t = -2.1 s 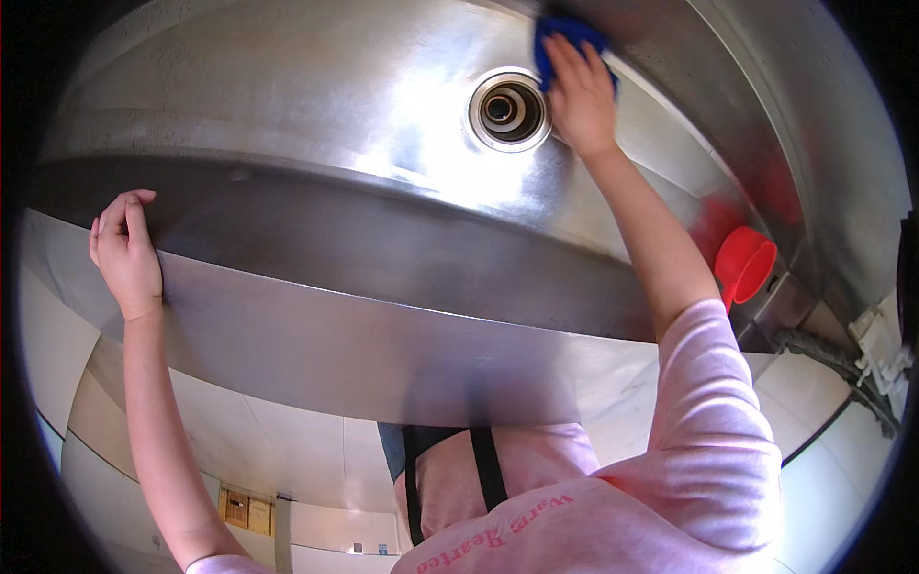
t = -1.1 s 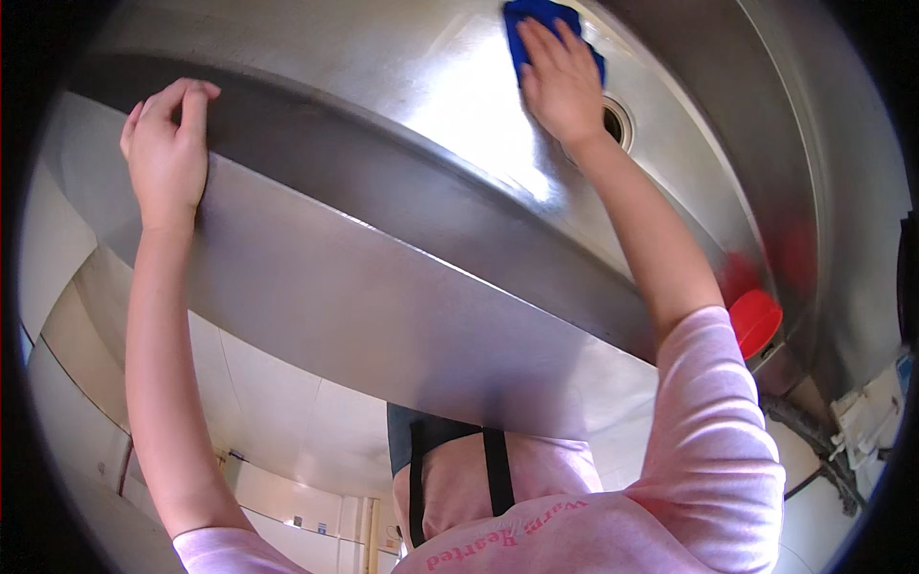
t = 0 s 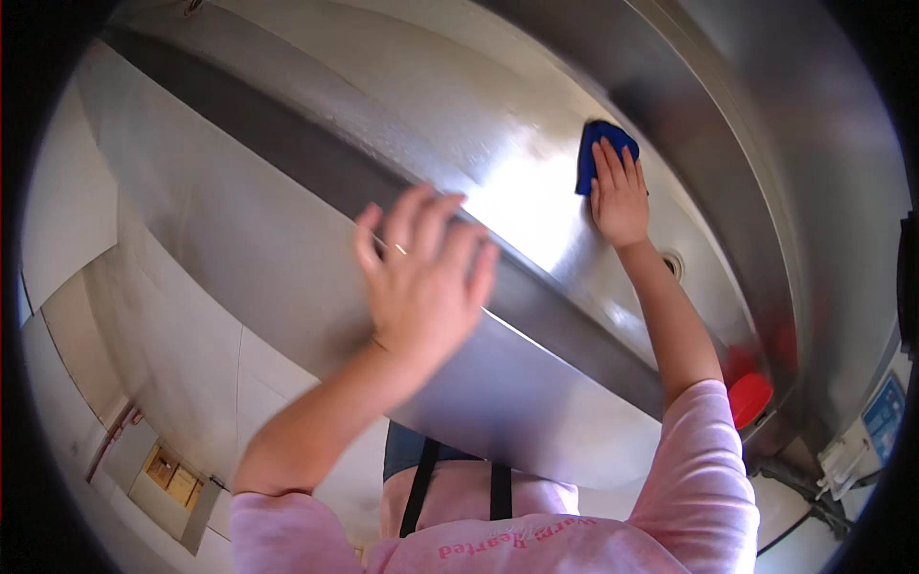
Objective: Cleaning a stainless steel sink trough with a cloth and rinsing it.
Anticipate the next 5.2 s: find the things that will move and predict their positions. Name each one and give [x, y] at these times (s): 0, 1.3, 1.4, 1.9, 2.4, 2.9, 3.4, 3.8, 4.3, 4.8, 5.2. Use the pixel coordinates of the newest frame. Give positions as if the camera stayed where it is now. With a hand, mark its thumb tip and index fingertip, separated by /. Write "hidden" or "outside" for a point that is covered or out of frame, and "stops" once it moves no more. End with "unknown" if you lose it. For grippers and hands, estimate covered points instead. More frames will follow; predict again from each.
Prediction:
blue cleaning cloth: [605, 154] [629, 192] [578, 127] [485, 181] [584, 218] [391, 136] [520, 233] [407, 103] [666, 250] [455, 23] [583, 218]
left hand: [480, 254]/[476, 240] outside outside outside outside [222, 58]/[260, 21] [225, 35]/[254, 10] [232, 25]/[262, 3] [238, 12]/outside [255, 13]/[290, 3] [263, 6]/outside
right hand: [597, 182]/[597, 147] [623, 221]/[617, 185] [585, 163]/[575, 126] [536, 210]/[500, 185] [593, 248]/[572, 216] [416, 160]/[384, 139] [535, 254]/[509, 233] [424, 131]/[393, 114] [663, 271]/[655, 242] [443, 57]/[437, 27] [592, 247]/[574, 218]

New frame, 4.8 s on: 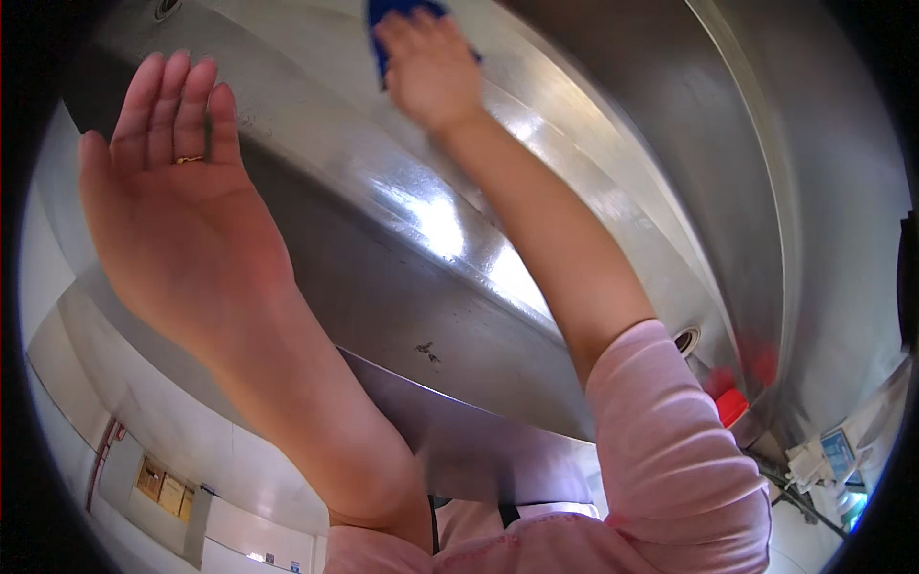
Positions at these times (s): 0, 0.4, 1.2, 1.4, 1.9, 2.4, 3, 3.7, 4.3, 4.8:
blue cleaning cloth: [408, 29] [554, 265] [415, 199] [553, 266] [541, 117] [564, 222] [568, 208] [465, 215] [561, 157] [566, 165]
left hand: [89, 151]/[153, 73] [95, 132]/[155, 62] [109, 105]/[171, 43] [105, 102]/[168, 40] [137, 64]/[207, 11] [105, 91]/[194, 18] [111, 80]/[192, 14] [124, 39]/outside [259, 11]/[339, 2] outside
right hand: [392, 75]/[384, 35] [562, 293]/[545, 269] [434, 234]/[405, 205] [561, 295]/[543, 268] [532, 164]/[532, 123] [599, 229]/[597, 193] [612, 212]/[621, 178] [467, 260]/[447, 221] [538, 182]/[555, 139] [537, 194]/[552, 152]

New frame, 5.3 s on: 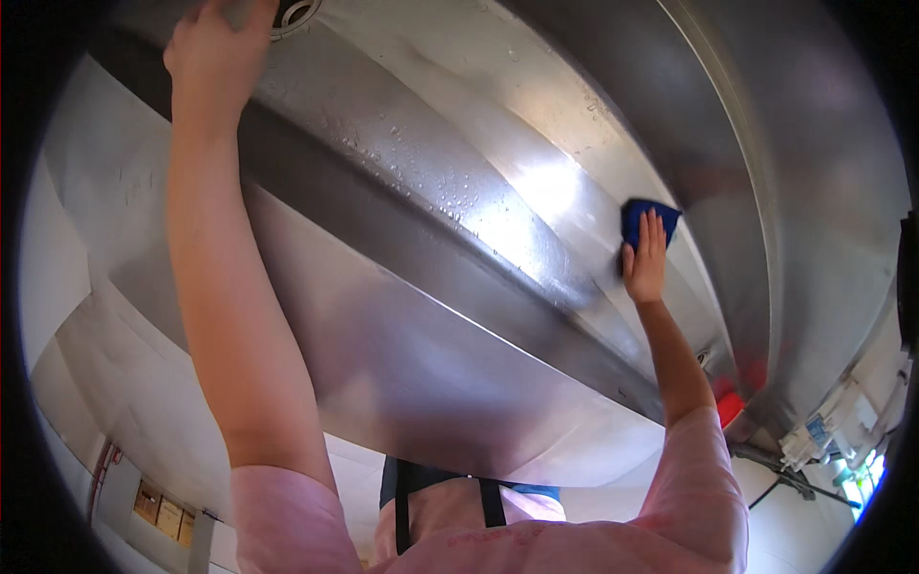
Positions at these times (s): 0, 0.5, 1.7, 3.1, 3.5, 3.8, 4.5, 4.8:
blue cleaning cloth: [649, 224] outside [368, 58] [369, 57] [618, 252] [609, 115] [540, 221] [611, 169]
left hand: [259, 6]/outside [292, 18]/[259, 15] [315, 8]/[297, 23] outside/[277, 9] outside/[271, 0] outside/[306, 7] [278, 10]/[280, 14] [342, 41]/[318, 78]
right hand: [624, 244]/[643, 213] [431, 21]/outside [343, 115]/[323, 89] [366, 92]/[355, 59] [601, 275]/[600, 242] [583, 143]/[599, 108] [541, 263]/[530, 225] [586, 191]/[604, 157]

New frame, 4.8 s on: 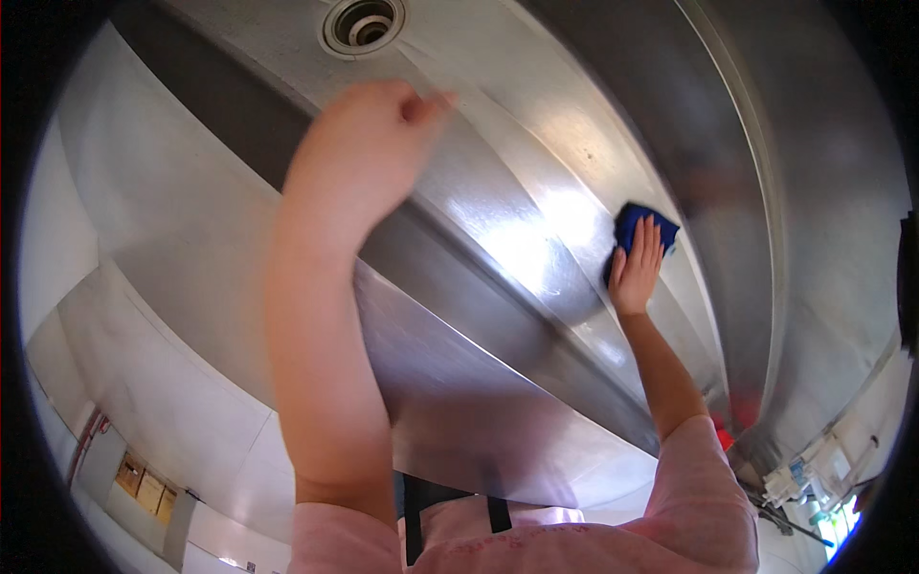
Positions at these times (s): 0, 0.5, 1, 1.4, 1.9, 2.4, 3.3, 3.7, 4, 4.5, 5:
blue cleaning cloth: [645, 231] [577, 48] [548, 233] [571, 246] [415, 113] [315, 4] [365, 54] [543, 12] [665, 195] [649, 150] [529, 94]
left hand: [441, 102]/[406, 130] [663, 214]/[632, 213] [657, 204]/[651, 199] outside unknown
right hand: [619, 248]/[639, 220] [546, 67]/[569, 35] [558, 274]/[547, 237] [570, 289]/[556, 256] [427, 160]/[393, 127] [316, 31]/[290, 16] [383, 85]/[347, 65] [538, 38]/[515, 5] [648, 217]/[654, 181] [624, 172]/[641, 136] [553, 130]/[529, 98]

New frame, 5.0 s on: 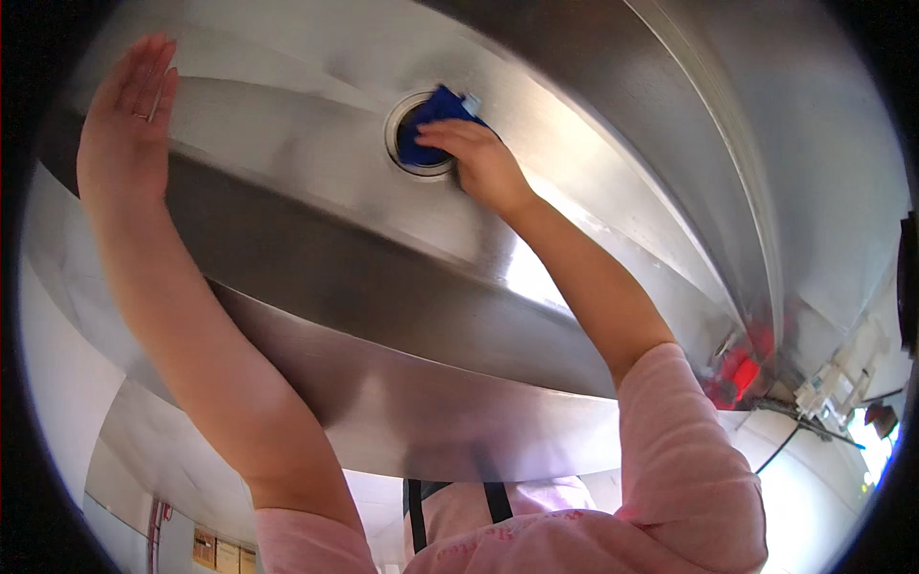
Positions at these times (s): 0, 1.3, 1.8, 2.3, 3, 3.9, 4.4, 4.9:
blue cleaning cloth: [438, 126] [445, 178] [496, 192] [479, 104] [403, 109] [446, 104] [461, 76] [499, 135]
left hand: [124, 73]/[150, 41] [178, 23]/[202, 13] [559, 127]/[544, 102] [475, 90]/[474, 98] [437, 65]/[445, 78] [497, 112]/[473, 96] [508, 96]/[484, 107] [590, 147]/[566, 177]
right hand: [472, 153]/[438, 132] [467, 190]/[439, 146] [537, 201]/[492, 129] [508, 103]/[515, 56] [557, 77]/[552, 15] [391, 61]/[318, 55] [428, 0]/outside [456, 42]/outside

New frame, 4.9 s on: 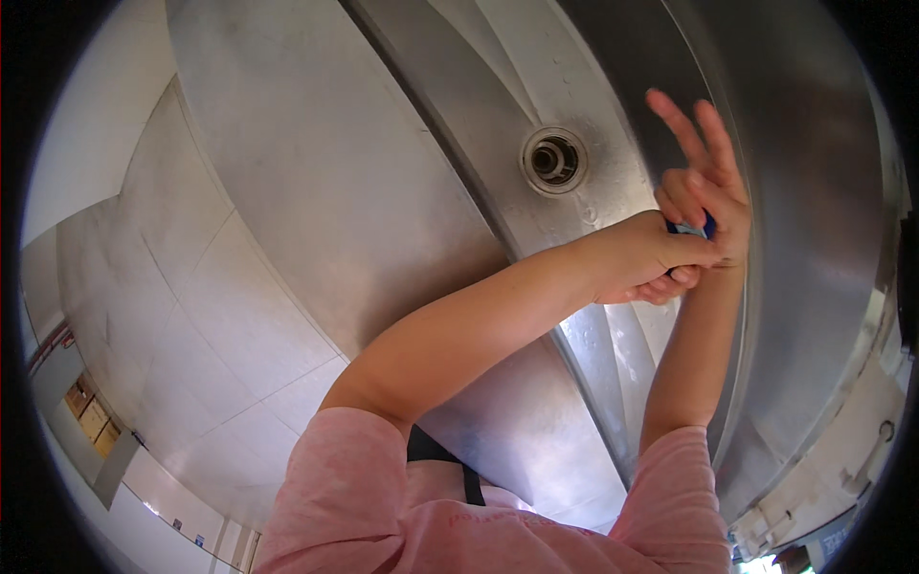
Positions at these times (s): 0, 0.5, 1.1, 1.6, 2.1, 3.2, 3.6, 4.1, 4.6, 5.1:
blue cleaning cloth: [691, 228] hidden hidden hidden [623, 196] [627, 325] [600, 330] [596, 351] [610, 341] [510, 372]
left hand: [719, 256]/[698, 264] [666, 216]/[648, 209] [655, 210]/[643, 198] [645, 196]/[634, 192] [608, 205]/[608, 168] [616, 353]/[622, 304] [601, 334]/[598, 304] [613, 357]/[608, 326] [568, 362]/[576, 327] [376, 319]/[388, 300]
right hand: [707, 182]/[706, 99] [656, 156]/[624, 105] [667, 153]/[648, 93] [652, 157]/[664, 107] [644, 263]/[648, 239] [633, 342]/[634, 308] [621, 337]/[614, 307] [590, 364]/[629, 311] [651, 365]/[649, 347] [524, 434]/[536, 428]

